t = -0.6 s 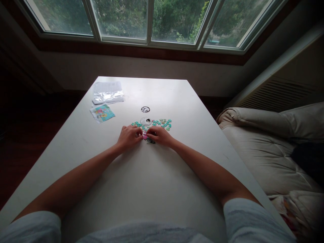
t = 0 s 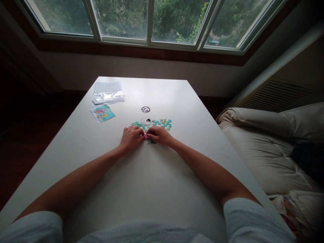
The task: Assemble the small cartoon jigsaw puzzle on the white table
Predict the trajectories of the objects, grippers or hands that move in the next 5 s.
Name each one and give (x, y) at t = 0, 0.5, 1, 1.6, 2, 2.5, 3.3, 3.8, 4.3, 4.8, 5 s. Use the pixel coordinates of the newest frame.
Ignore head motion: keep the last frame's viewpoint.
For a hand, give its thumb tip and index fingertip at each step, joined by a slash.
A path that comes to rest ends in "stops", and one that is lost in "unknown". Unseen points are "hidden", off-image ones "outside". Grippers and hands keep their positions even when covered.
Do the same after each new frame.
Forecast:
multicolored jigsaw piece: hidden hidden hidden hidden hidden hidden (129, 133) (131, 133) (134, 135) stops
left hand: (145, 136)/(143, 137) (136, 127)/(136, 127) (138, 129)/(138, 124) (134, 121)/(136, 121) (125, 116)/(132, 116) (139, 128)/(141, 123) (131, 122)/(134, 119) (128, 134)/(128, 134) (132, 136)/(134, 136) (133, 137)/(135, 136) (135, 136)/(136, 137)
right hand: (148, 135)/(148, 136) (162, 119)/(162, 121) (159, 123)/(162, 115) (157, 121)/(157, 117) (155, 119)/(154, 113) (158, 118)/(155, 115) (158, 118)/(155, 116) (157, 120)/(155, 116) stops

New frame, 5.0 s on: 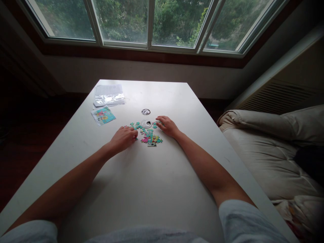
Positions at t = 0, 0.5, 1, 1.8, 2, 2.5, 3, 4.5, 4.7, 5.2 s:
multicolored jigsaw piece: (136, 138) (137, 137) (140, 134) (141, 134) (142, 134) (142, 137) (142, 138) (143, 141) stops
left hand: (135, 139)/(135, 139) (134, 137)/(136, 138) (137, 137)/(138, 138) (140, 134)/(141, 133) (142, 134)/(142, 134) (143, 137)/(142, 137) (143, 137)/(142, 138) (137, 131)/(139, 127) (137, 131)/(138, 128) (137, 128)/(137, 130)
right hand: (157, 123)/(155, 120) (157, 124)/(155, 121) (157, 124)/(156, 122) (156, 125)/(154, 122) (152, 133)/(149, 129) (149, 139)/(147, 133) stops

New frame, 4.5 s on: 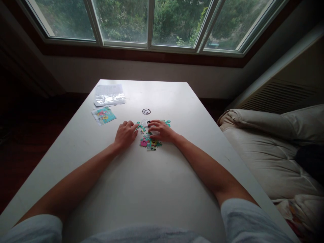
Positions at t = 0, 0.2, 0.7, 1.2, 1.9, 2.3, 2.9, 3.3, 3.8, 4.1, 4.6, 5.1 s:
turquoise jigsaw piece: (139, 127) (139, 127) (138, 127) (139, 125) (144, 130) (145, 130) (145, 130) (145, 131) (144, 132) (144, 132) (141, 132) (140, 132)
left hand: (138, 131)/(140, 127) (138, 130)/(138, 128) (137, 128)/(138, 129) (139, 128)/(140, 128) (144, 133)/(143, 132) (144, 130)/(142, 130) (145, 132)/(143, 130) (145, 133)/(144, 130) (145, 135)/(145, 131) (145, 134)/(143, 132) (142, 131)/(140, 132) (141, 131)/(141, 129)

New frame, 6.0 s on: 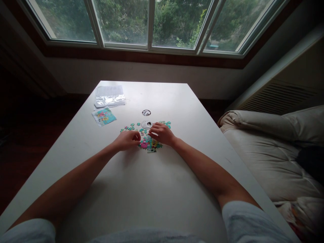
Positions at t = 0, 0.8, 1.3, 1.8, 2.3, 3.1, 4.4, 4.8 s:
right hand: (148, 136)/(151, 135) (148, 136)/(151, 135) (148, 136)/(151, 135) (148, 135)/(151, 135) (149, 135)/(151, 135) (149, 134)/(151, 135) (163, 126)/(161, 126) (161, 126)/(160, 125)

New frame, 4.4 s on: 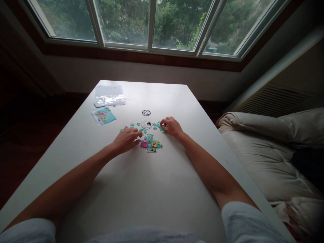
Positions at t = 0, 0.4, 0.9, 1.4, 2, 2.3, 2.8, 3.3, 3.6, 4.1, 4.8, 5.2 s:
turquoise patterned jigsaw piece: (161, 125) (161, 125) (161, 125) (161, 124) (162, 125) (161, 125) (161, 125) (158, 123) (146, 140) (145, 145) stops
left hand: (140, 140)/(141, 139) (146, 144)/(145, 142) (141, 140)/(144, 141) (142, 140)/(144, 141) (142, 141)/(145, 140) (142, 141)/(144, 140) (142, 141)/(144, 140) (142, 141)/(144, 140) (141, 140)/(142, 139) (141, 140)/(142, 139) (143, 144)/(143, 139) (143, 144)/(143, 139)
right hand: (163, 126)/(161, 126) (161, 126)/(160, 125) (162, 125)/(160, 124) (162, 125)/(160, 124) (161, 126)/(160, 125) (161, 126)/(161, 124) (160, 126)/(160, 125) (158, 124)/(157, 125) (149, 139)/(148, 141) (149, 145)/(146, 145) stops

